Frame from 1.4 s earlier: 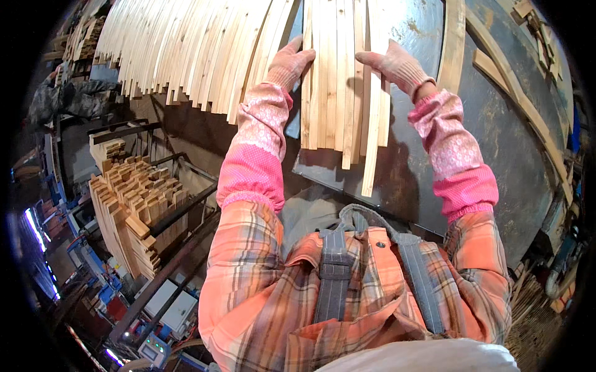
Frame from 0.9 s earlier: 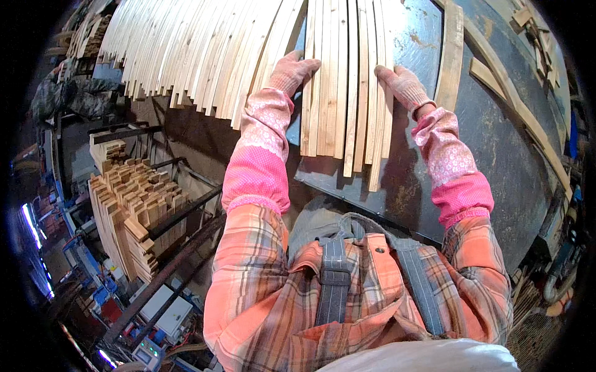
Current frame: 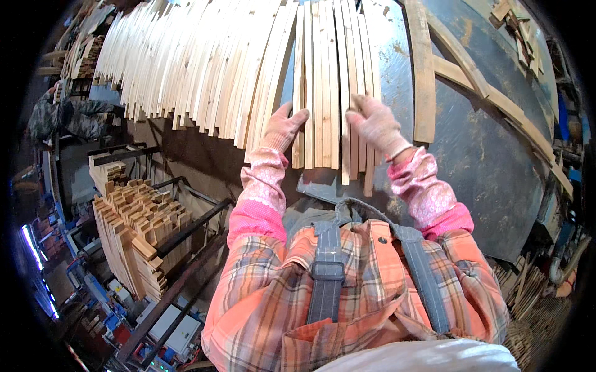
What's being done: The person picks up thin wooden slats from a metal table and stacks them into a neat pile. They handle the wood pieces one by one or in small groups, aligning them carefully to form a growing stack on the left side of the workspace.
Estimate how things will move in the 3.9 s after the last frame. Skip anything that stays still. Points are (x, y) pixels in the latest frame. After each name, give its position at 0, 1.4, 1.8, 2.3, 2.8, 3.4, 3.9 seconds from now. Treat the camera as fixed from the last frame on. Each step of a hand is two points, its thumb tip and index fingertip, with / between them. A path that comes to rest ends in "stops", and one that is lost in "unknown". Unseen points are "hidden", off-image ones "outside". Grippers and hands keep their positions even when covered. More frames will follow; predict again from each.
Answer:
bundle of pale wooden slats: (335, 88) (357, 84) (362, 88) (315, 98) (315, 98) (324, 94) (322, 73)
long pale wooden slat: hidden (324, 86) (320, 97) (223, 78) (126, 229) (119, 225) (109, 223)
flat wooden slat: (423, 65) (423, 65) (423, 65) (423, 65) (423, 65) (423, 65) (411, 53)
left hand: (309, 113)/(303, 106) (337, 123)/(323, 108) (334, 130)/(317, 120) (275, 142)/(235, 122) (138, 218)/(138, 216) (124, 212)/(124, 217) (122, 197)/(117, 199)
right hand: (350, 114)/(357, 95) (373, 101)/(382, 100) (366, 106)/(373, 103) (352, 104)/(356, 97) (193, 214)/(163, 201) (346, 118)/(366, 102) (412, 117)/(426, 111)

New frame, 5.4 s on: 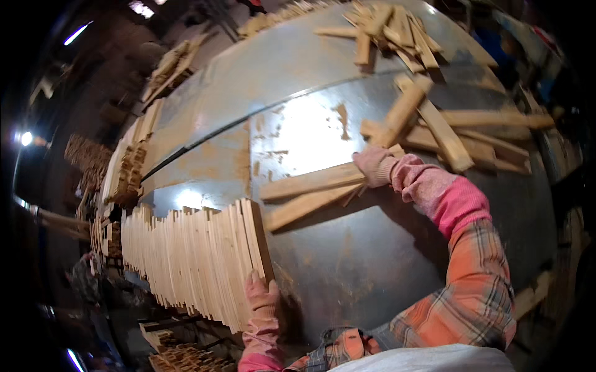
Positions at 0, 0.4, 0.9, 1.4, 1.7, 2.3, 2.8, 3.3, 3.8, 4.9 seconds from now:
pair of wooden slats: (321, 188) (323, 245) (321, 244) (310, 239) (304, 239) (294, 231) (289, 228) (290, 225) (287, 226) (272, 244)
pair of narrow wooden slats: hidden (453, 139) (368, 147) (340, 196) (325, 234) (310, 226) (305, 223) (307, 224) (305, 229) (283, 244)
flat wooden slat: hidden hidden (334, 95) (334, 95) (334, 95) (334, 95) (313, 119) (343, 82) (332, 185) (280, 241)
flat wooden slat: (400, 112) (400, 112) (400, 112) (400, 112) (400, 112) (400, 112) (400, 112) (400, 112) (400, 112) (317, 142)
left hand: (272, 280)/(256, 267) (333, 241)/(323, 242) (330, 243)/(322, 244) (316, 235)/(299, 236) (323, 232)/(284, 237) (312, 231)/(271, 227) (309, 231)/(269, 229) (309, 228)/(271, 224) (308, 223)/(273, 221) (304, 264)/(272, 247)
right hand: (369, 174)/(363, 159) (356, 262)/(351, 243) (395, 161)/(387, 131) (360, 221)/(364, 217) (381, 120)/(389, 106) (394, 150)/(396, 130) (348, 152)/(353, 154) (368, 104)/(368, 103) (398, 238)/(385, 217) (343, 185)/(348, 162)

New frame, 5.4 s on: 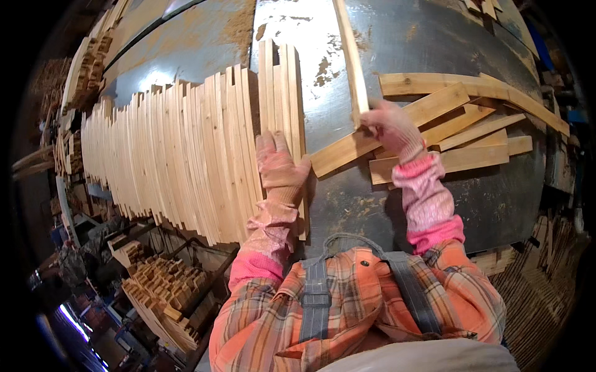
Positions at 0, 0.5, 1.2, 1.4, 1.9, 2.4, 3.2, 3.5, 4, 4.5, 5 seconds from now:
knotty wooden slat: (391, 128) (390, 121) (433, 110) (451, 127) (425, 61) (342, 128) (309, 127) hidden hidden hidden hidden
wide wooden slats: (440, 162) (440, 162) (446, 158) (453, 178) (459, 192) (346, 142) (306, 143) (306, 143) (306, 143) (306, 143) hidden
yellowish wooden slat: (442, 128) (442, 128) (442, 128) (442, 128) (442, 128) (442, 128) (436, 113) (423, 115) (410, 132) (352, 165) (343, 159)
flat wooden slat: (482, 131) (482, 131) (482, 131) (482, 131) (482, 131) (482, 131) (451, 113) (445, 112) (416, 149) (362, 173) (351, 162)
small bunch of long wooden slats: hidden hidden hidden hidden (512, 93) (512, 93) (465, 61) (453, 58) (453, 79) (446, 145) (364, 168)
left hand: (304, 158)/(277, 132) (330, 143)/(315, 113) (398, 152)/(389, 136) (405, 158)/(399, 139) (385, 103)/(373, 69) (334, 178)/(319, 154) (429, 158)/(420, 124) (418, 150)/(414, 119) (392, 183)/(378, 156) (369, 193)/(362, 176) (365, 165)/(317, 141)
right hand: (363, 119)/(361, 106) (411, 60)/(413, 40) (435, 158)/(435, 159) (446, 176)/(443, 178) (442, 198)/(450, 196) (338, 167)/(345, 155) (493, 98)/(505, 72) (491, 103)/(493, 76) (488, 130)/(490, 108) (443, 175)/(434, 175) (358, 217)/(369, 216)

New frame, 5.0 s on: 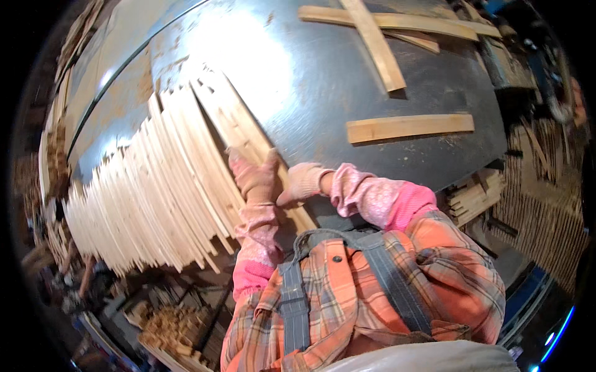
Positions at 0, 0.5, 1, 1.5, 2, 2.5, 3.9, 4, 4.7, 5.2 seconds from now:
short wide wooden slat: (410, 126) (419, 126) (451, 26) (451, 26) (451, 26) (451, 26) hidden hidden hidden hidden
small bunch of long wooden slats: (265, 153) (259, 145) (250, 144) (244, 135) (242, 141) (245, 138) hidden hidden hidden hidden
flat wooden slat: (374, 39) (374, 39) (374, 39) (367, 26) (266, 136) (265, 135) hidden hidden hidden hidden
dark-sided wooden slat: hidden hidden hidden hidden hidden hidden (202, 140) (188, 154) (158, 339) (166, 345)
left hand: (276, 152)/(225, 149) (262, 148)/(220, 137) (257, 144)/(219, 137) (259, 148)/(219, 141) (254, 145)/(211, 146) (250, 149)/(210, 148) (204, 146)/(208, 137) (191, 154)/(197, 143) (153, 352)/(157, 341) (161, 350)/(167, 346)
right hand: (285, 202)/(301, 198) (402, 138)/(394, 115) (254, 131)/(256, 130) (352, 71)/(364, 63) (306, 127)/(298, 111) (399, 45)/(403, 28) (238, 153)/(226, 139) (226, 164)/(211, 149) (207, 191)/(194, 177) (229, 194)/(219, 180)

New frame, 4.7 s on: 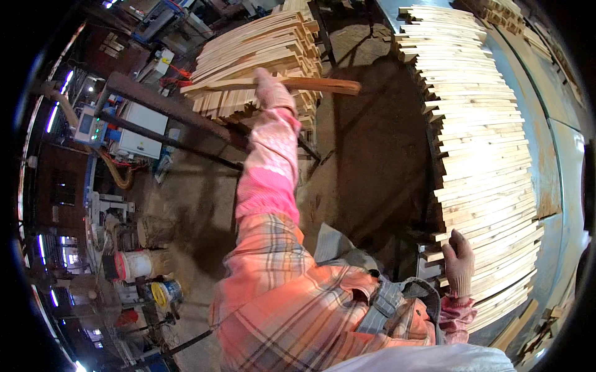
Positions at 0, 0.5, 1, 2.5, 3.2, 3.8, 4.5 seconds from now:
dark-sided wooden slat: (272, 85) (242, 74) hidden hidden hidden hidden hidden
flat wooden slat: hidden hidden hidden (471, 303) (467, 292) (478, 280) (480, 290)
flat wooden slat: hidden hidden hidden (474, 334) (468, 312) (498, 294) (482, 296)
left hand: (256, 73)/(265, 78) (237, 66)/(239, 74) (284, 59)/(266, 51) (468, 296)/(485, 276) (467, 296)/(483, 279) (470, 291)/(479, 271) (468, 303)/(483, 281)
right hand: (447, 247)/(454, 232) (432, 249)/(439, 237) (421, 236)/(425, 231) (452, 314)/(448, 310) (456, 319)/(459, 313) (471, 321)/(473, 317) (514, 289)/(525, 286)

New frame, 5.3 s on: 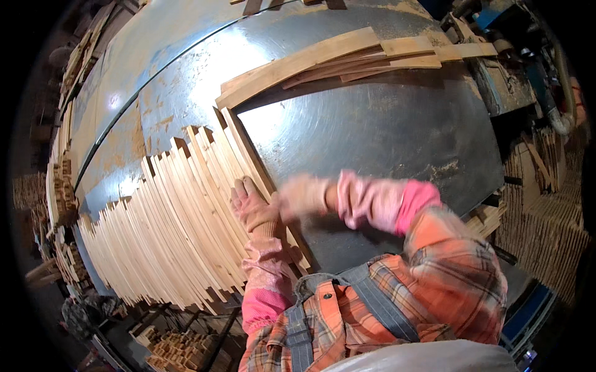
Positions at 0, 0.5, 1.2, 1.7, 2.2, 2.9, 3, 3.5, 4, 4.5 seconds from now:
flat wooden slat: (298, 63) (305, 84) (267, 188) (277, 184) (279, 185) hidden hidden hidden hidden hidden
flat wooden slat: hidden (329, 61) (311, 79) (334, 89) (285, 182) (282, 189) (283, 190) (283, 188) (288, 179) (304, 189)
few wide wooden slats: hidden hidden hidden (352, 105) (352, 105) (328, 105) (311, 93) (318, 54) (290, 69) (337, 170)
left hand: (275, 196)/(243, 179) (272, 200)/(243, 184) (277, 184)/(242, 169) (278, 178)/(243, 166) (292, 179)/(253, 168) (286, 182)/(251, 169) (285, 183)/(251, 169) (286, 185)/(250, 171) (292, 178)/(254, 165) (273, 245)/(262, 234)
right hand: (284, 219)/(287, 206) (316, 90)/(302, 66) (331, 93)/(303, 62) (359, 116)/(353, 87) (322, 167)/(317, 140) (361, 108)/(356, 99) (328, 94)/(325, 85) (352, 75)/(347, 50) (316, 81)/(302, 52) (313, 164)/(315, 148)

